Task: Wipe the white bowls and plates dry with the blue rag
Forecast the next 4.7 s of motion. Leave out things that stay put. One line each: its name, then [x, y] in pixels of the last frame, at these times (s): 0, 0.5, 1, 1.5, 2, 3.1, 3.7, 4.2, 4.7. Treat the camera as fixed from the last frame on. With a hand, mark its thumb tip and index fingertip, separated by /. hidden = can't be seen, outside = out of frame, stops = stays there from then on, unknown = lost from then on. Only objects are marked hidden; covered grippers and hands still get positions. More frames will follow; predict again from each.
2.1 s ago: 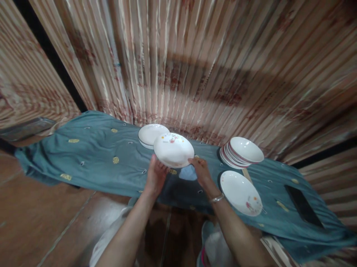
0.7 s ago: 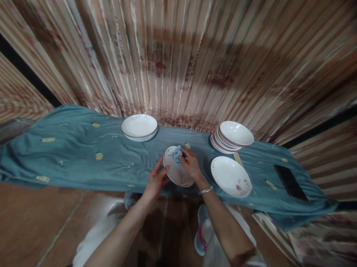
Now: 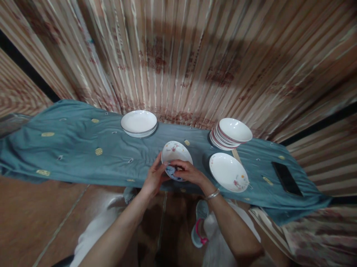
blue rag: [173, 174] [185, 166] [177, 151] [167, 153] [175, 173] [170, 157] [184, 172] [188, 154] [177, 144]
right hand: [172, 174]/[167, 168] [188, 168]/[184, 165] [180, 153]/[177, 145] [170, 157]/[164, 150] [176, 176]/[171, 174] [171, 165]/[167, 159] [187, 177]/[182, 176] [189, 158]/[184, 153] [175, 150]/[174, 140]

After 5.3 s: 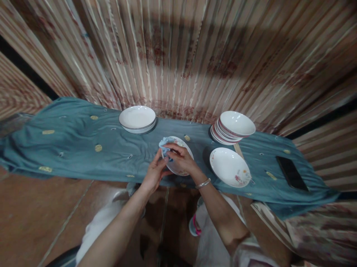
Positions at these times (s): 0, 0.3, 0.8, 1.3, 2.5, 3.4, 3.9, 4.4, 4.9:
blue rag: [166, 147] [165, 158] [179, 173] [185, 162] [172, 142] [179, 168] [184, 159] [178, 146] [178, 159]
left hand: [169, 156]/[164, 147] [158, 150]/[166, 147] [171, 158]/[163, 147] stops
right hand: [166, 153]/[161, 148] [168, 167]/[164, 167] [182, 177]/[182, 181] [187, 166]/[189, 171] [172, 152]/[167, 143] [182, 170]/[180, 174] [187, 160]/[184, 163] [178, 153]/[173, 149] [180, 165]/[176, 167]

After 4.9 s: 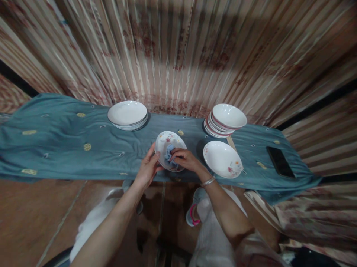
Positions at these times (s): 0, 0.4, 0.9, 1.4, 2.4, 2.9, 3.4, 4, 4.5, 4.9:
blue rag: [171, 154] [177, 149] [174, 136] [158, 138] [165, 169] [178, 164] [175, 140] [163, 138] [155, 151] [160, 168]
left hand: [163, 152]/[155, 143] [163, 151]/[156, 143] [163, 152]/[157, 142] [163, 154]/[155, 143] [160, 153]/[156, 144] [162, 153]/[155, 143] [162, 153]/[156, 143] [161, 152]/[154, 144] [151, 149]/[157, 146] [153, 152]/[154, 146]
right hand: [173, 160]/[169, 162] [179, 153]/[176, 156] [171, 139]/[169, 135] [157, 142]/[154, 137] [167, 164]/[170, 177] [175, 157]/[181, 168] [174, 146]/[173, 150] [164, 141]/[159, 137] [157, 151]/[152, 152] [162, 168]/[162, 176]

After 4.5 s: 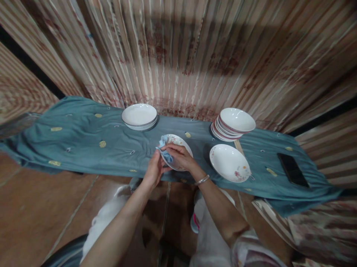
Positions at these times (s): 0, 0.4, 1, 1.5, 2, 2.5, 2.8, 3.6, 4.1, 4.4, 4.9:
white floral plate: [177, 152] [175, 152] [174, 155] [174, 154] [171, 154] [167, 153] [164, 153] stops
blue rag: [165, 150] [168, 166] [180, 163] [179, 145] [168, 139] [151, 150] [152, 158] [159, 169] [174, 156] [168, 142] [158, 161]
left hand: [161, 148]/[165, 145] [162, 151]/[162, 145] [166, 155]/[159, 146] [164, 155]/[159, 146] [161, 154]/[157, 146] [147, 150]/[157, 149] [147, 151]/[151, 146] [152, 155]/[148, 146] stops
right hand: [166, 150]/[161, 150] [170, 166]/[169, 174] [180, 160]/[182, 167] [179, 148]/[178, 151] [168, 140]/[166, 138] [149, 154]/[150, 152] [147, 160]/[152, 159] [155, 170]/[155, 168] [174, 158]/[171, 158] [167, 149]/[162, 143] [159, 167]/[155, 166]

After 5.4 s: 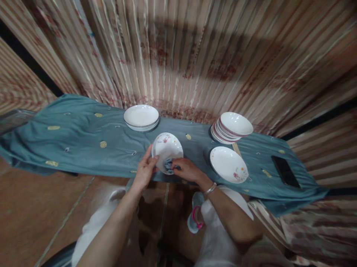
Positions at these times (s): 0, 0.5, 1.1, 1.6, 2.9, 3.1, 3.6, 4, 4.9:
white floral plate: [167, 153] [168, 152] [171, 153] [172, 155] [171, 153] [172, 153] [177, 155] [177, 150] [172, 148]
blue rag: [169, 165] [180, 146] [172, 135] [161, 138] [176, 162] [180, 158] [190, 144] [207, 137] [181, 129]
left hand: [161, 155]/[153, 146] [164, 155]/[154, 145] [165, 156]/[157, 144] [165, 157]/[158, 146] [167, 163]/[151, 146] [167, 162]/[153, 142] [173, 164]/[173, 161] [172, 154]/[167, 154] [170, 152]/[165, 151]
right hand: [174, 171]/[171, 172] [179, 152]/[176, 148] [170, 141]/[167, 133] [162, 145]/[157, 142] [176, 169]/[171, 164] [180, 166]/[176, 162] [196, 146]/[194, 144] [216, 136]/[212, 136] [176, 143]/[177, 130]

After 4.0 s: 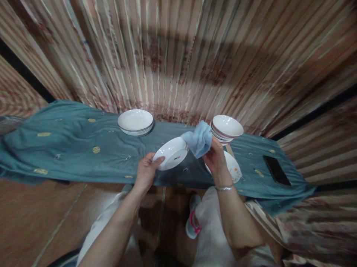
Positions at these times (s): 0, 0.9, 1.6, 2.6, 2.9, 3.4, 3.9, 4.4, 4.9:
white floral plate: [171, 154] [165, 151] [168, 155] [172, 151] [169, 155] [164, 154] [158, 155] stops
blue rag: [199, 139] [174, 132] [172, 131] [178, 132] [174, 132] [170, 134] [171, 151] [168, 144] [173, 154]
left hand: [165, 157]/[161, 157] [162, 155]/[158, 155] [169, 163]/[169, 154] [171, 165]/[172, 157] [167, 155]/[169, 152] [162, 152]/[164, 150] [151, 147]/[154, 147] [157, 149]/[158, 149] [154, 148]/[157, 147]
right hand: [207, 138]/[204, 138] [170, 147]/[170, 133] [171, 145]/[167, 134] [182, 135]/[177, 131] [176, 139]/[173, 131] [166, 150]/[166, 135] [160, 172]/[165, 152] [157, 165]/[162, 144] [165, 172]/[170, 154]

